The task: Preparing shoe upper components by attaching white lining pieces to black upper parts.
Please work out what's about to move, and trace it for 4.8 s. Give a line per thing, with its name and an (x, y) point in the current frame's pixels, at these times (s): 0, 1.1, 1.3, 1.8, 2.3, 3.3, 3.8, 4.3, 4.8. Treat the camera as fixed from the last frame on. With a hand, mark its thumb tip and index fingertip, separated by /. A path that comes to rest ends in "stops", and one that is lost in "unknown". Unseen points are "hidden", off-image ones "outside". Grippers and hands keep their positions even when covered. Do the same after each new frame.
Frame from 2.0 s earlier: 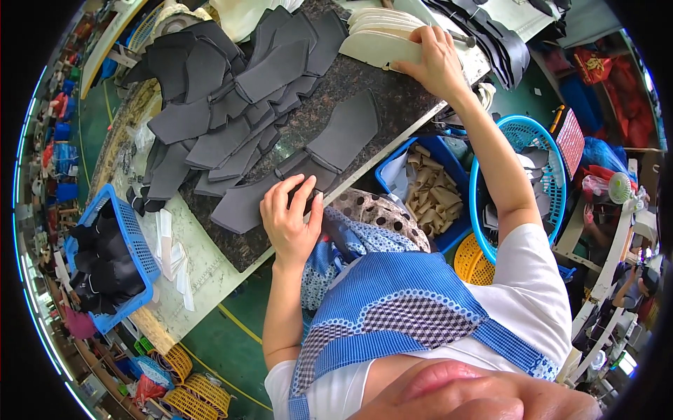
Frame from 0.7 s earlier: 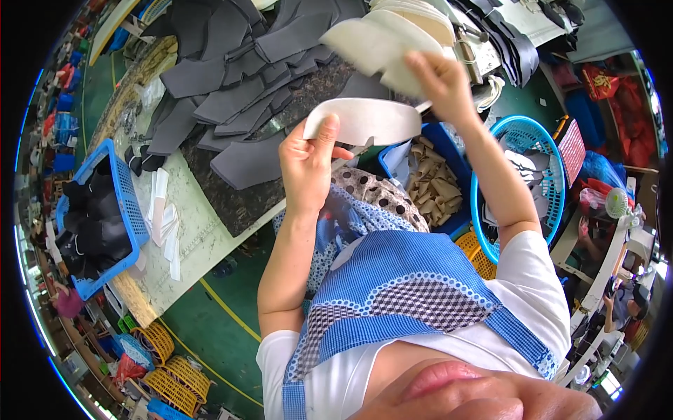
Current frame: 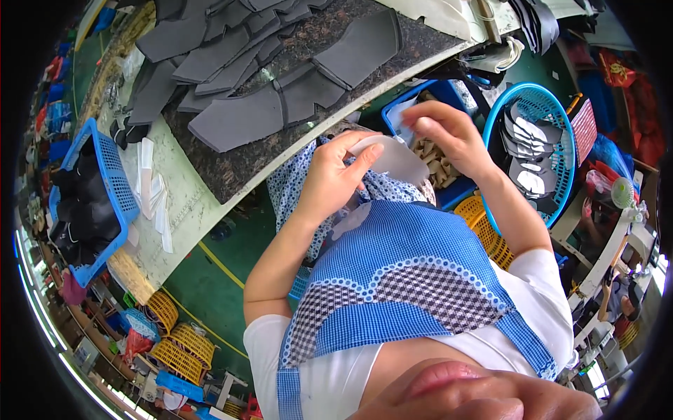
white notched lining piece: (391, 159) (379, 176) (342, 198) (316, 93) (332, 89) hidden hidden hidden hidden
white notched lining piece: (431, 10) (431, 10) (431, 10) (431, 10) (431, 10) (357, 88) (355, 148) (360, 135) (356, 161)
left hand: (382, 150)/(380, 147) (345, 212)/(338, 219) (331, 204)/(304, 208) (283, 107)/(263, 118) (327, 117)/(312, 85) (351, 81)/(348, 70) (351, 125)/(343, 72) (347, 155)/(348, 154) (311, 162)/(287, 170)
right hand: (418, 127)/(407, 122) (455, 115)/(455, 124) (453, 132)/(458, 137) (341, 86)/(372, 73) (366, 86)/(399, 63) (390, 82)/(400, 84) (366, 126)/(371, 131) (404, 85)/(400, 94) (435, 140)/(413, 126)

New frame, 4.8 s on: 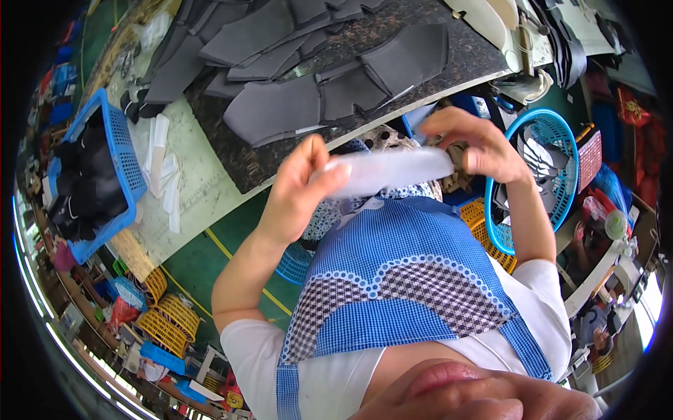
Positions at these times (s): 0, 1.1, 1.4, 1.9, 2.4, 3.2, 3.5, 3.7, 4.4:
white notched lining piece: (387, 170) (349, 94) (349, 94) hidden hidden hidden hidden hidden hidden
white notched lining piece: hidden outside (472, 2) outside (374, 98) (412, 151) (358, 188) (380, 141) (361, 81)
black shoe upper: (307, 10) (307, 10) (307, 1) (350, 84) (339, 87) stops
tan backing paper: hidden hidden hidden hidden hidden (445, 94) (463, 137) hidden hidden
left hand: (346, 167)/(319, 171) (304, 20)/outside (311, 31)/(330, 7) (346, 125)/(350, 99) (364, 86)/(354, 64) (376, 193)/(381, 198) (350, 190)/(322, 189) (346, 141)/(319, 144) (378, 138)/(372, 90)
right hand: (461, 160)/(440, 140) (462, 25)/(479, 22) (486, 21)/(491, 18) (489, 10)/(496, 13) (404, 85)/(393, 79) (475, 79)/(469, 85) (489, 130)/(484, 133) (430, 136)/(423, 124) (394, 78)/(431, 65)

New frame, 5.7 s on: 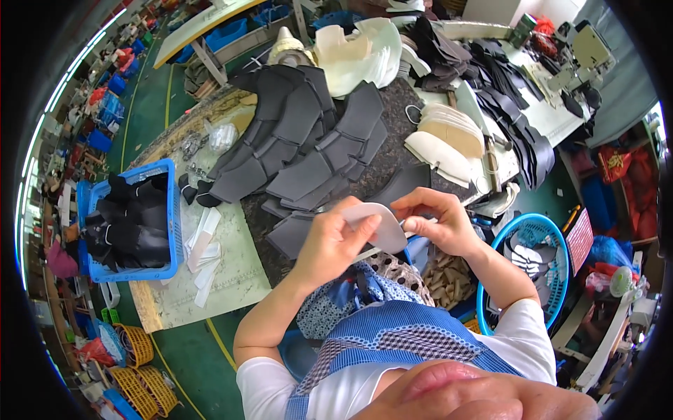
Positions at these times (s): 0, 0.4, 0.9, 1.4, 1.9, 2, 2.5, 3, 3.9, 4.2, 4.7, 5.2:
white notched lining piece: (381, 225) (381, 256) (406, 256) (381, 242) (363, 226) (366, 218) (375, 221) hidden hidden hidden hidden hidden
white notched lining piece: hidden hidden hidden hidden hidden hidden (446, 150) (448, 137) (389, 240) (391, 270) (410, 267) (381, 237)
black shoe upper: (339, 150) (339, 150) (339, 150) (339, 150) (339, 150) (339, 150) (345, 157) (368, 213) (358, 213) stops
left hand: (380, 221)/(379, 218) (384, 249)/(385, 233) (397, 291)/(398, 294) (359, 248)/(344, 248) (355, 235)/(333, 218) (376, 260)/(364, 232) (357, 164)/(348, 153) (378, 237)/(381, 217) (388, 224)/(381, 222) (398, 263)/(395, 233) (391, 304)/(394, 304) (359, 240)/(341, 242)
right hand: (405, 225)/(398, 215) (398, 249)/(396, 250) (457, 197)/(448, 197) (408, 243)/(409, 235) (380, 224)/(399, 212) (385, 220)/(408, 206) (463, 160)/(470, 152) (467, 145)/(470, 148) (401, 218)/(399, 219) (408, 259)/(413, 260) (467, 204)/(460, 208) (407, 246)/(412, 231)

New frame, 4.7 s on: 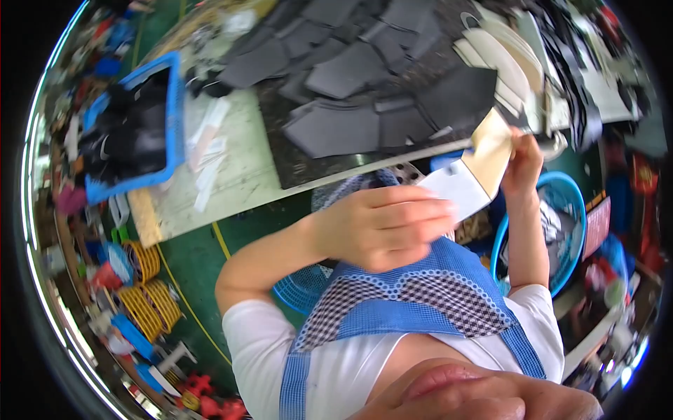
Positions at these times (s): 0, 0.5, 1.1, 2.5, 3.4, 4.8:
white notched lining piece: (452, 191) (418, 148) (401, 126) hidden hidden hidden
white notched lining piece: hidden hidden hidden (424, 153) (437, 191) (414, 129)
left hand: (422, 231)/(427, 232) (394, 146)/(372, 146) (405, 178)/(406, 139) (411, 136)/(407, 132) (411, 211)/(418, 217) (406, 159)/(398, 135)
right hand: (515, 140)/(507, 141) (448, 165)/(454, 150) (425, 131)/(454, 121) (446, 161)/(437, 144) (465, 142)/(447, 146) (433, 132)/(465, 127)

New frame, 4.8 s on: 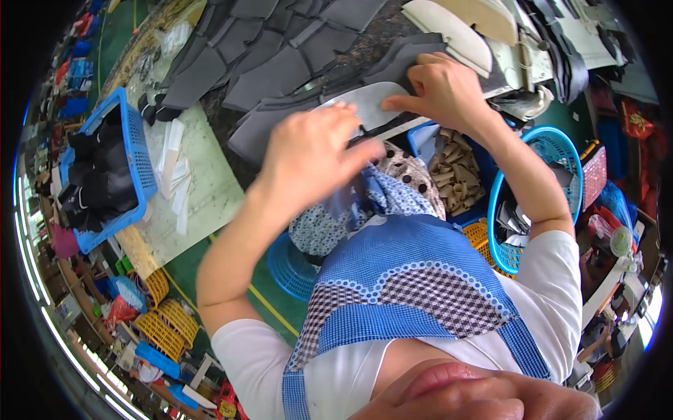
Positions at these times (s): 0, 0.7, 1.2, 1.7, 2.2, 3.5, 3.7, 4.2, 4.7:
white notched lining piece: (366, 106) (388, 111) hidden hidden hidden hidden hidden hidden hidden
white notched lining piece: hidden (443, 13) (363, 115) (377, 192) (391, 178) (359, 112) (354, 114) hidden hidden
white notched lining piece: hidden hidden hidden hidden hidden (444, 26) (438, 28) (446, 18) (430, 35)
black shoe upper: (321, 44) (315, 114) (333, 99) (333, 99) (333, 99) (333, 99) (333, 99) hidden hidden
black shoe upper: hidden hidden hidden hidden hidden (233, 38) (244, 44) (333, 105) (326, 104)
left hand: (366, 140)/(351, 116) (342, 138)/(355, 109) (361, 109)/(347, 89) (382, 179)/(381, 131) (364, 220)/(362, 226) (310, 82)/(294, 59) (236, 63)/(229, 36) (339, 148)/(352, 122) (367, 132)/(343, 80)
right hand: (391, 103)/(428, 90) (467, 39)/(472, 41) (439, 120)/(435, 107) (395, 178)/(397, 184) (477, 110)/(470, 121) (388, 101)/(426, 81) (445, 41)/(459, 48) (465, 32)/(471, 37) (474, 78)/(469, 75)

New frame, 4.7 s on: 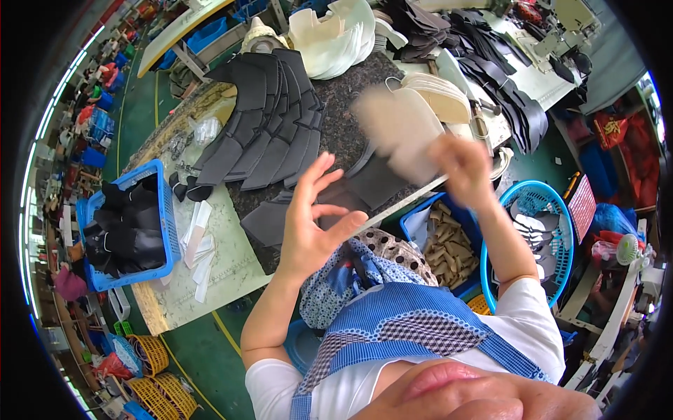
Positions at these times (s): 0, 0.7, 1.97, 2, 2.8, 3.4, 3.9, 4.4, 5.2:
white notched lining piece: (400, 131) (370, 258) (344, 203) (344, 204) (341, 207) hidden hidden hidden hidden
white notched lining piece: hidden (418, 118) (418, 118) (418, 118) (418, 118) (418, 118) (455, 82) (363, 231) (378, 253)
black shoe upper: hidden hidden hidden hidden (247, 138) (344, 188) (344, 193) stops
left hand: (359, 207)/(342, 172) (374, 249)/(373, 213) (322, 210)/(300, 212) (322, 212)/(298, 213) (234, 138)/(234, 124) (346, 230)/(346, 199) (354, 221)/(326, 178) (362, 217)/(362, 207) (364, 282)/(363, 284)
right hand: (436, 157)/(432, 156) (381, 245)/(388, 261) (363, 195)/(380, 184) (363, 194)/(380, 183) (425, 132)/(437, 125) (447, 113)/(455, 109) (471, 109)/(469, 108) (378, 215)/(373, 216) (439, 185)/(431, 191)

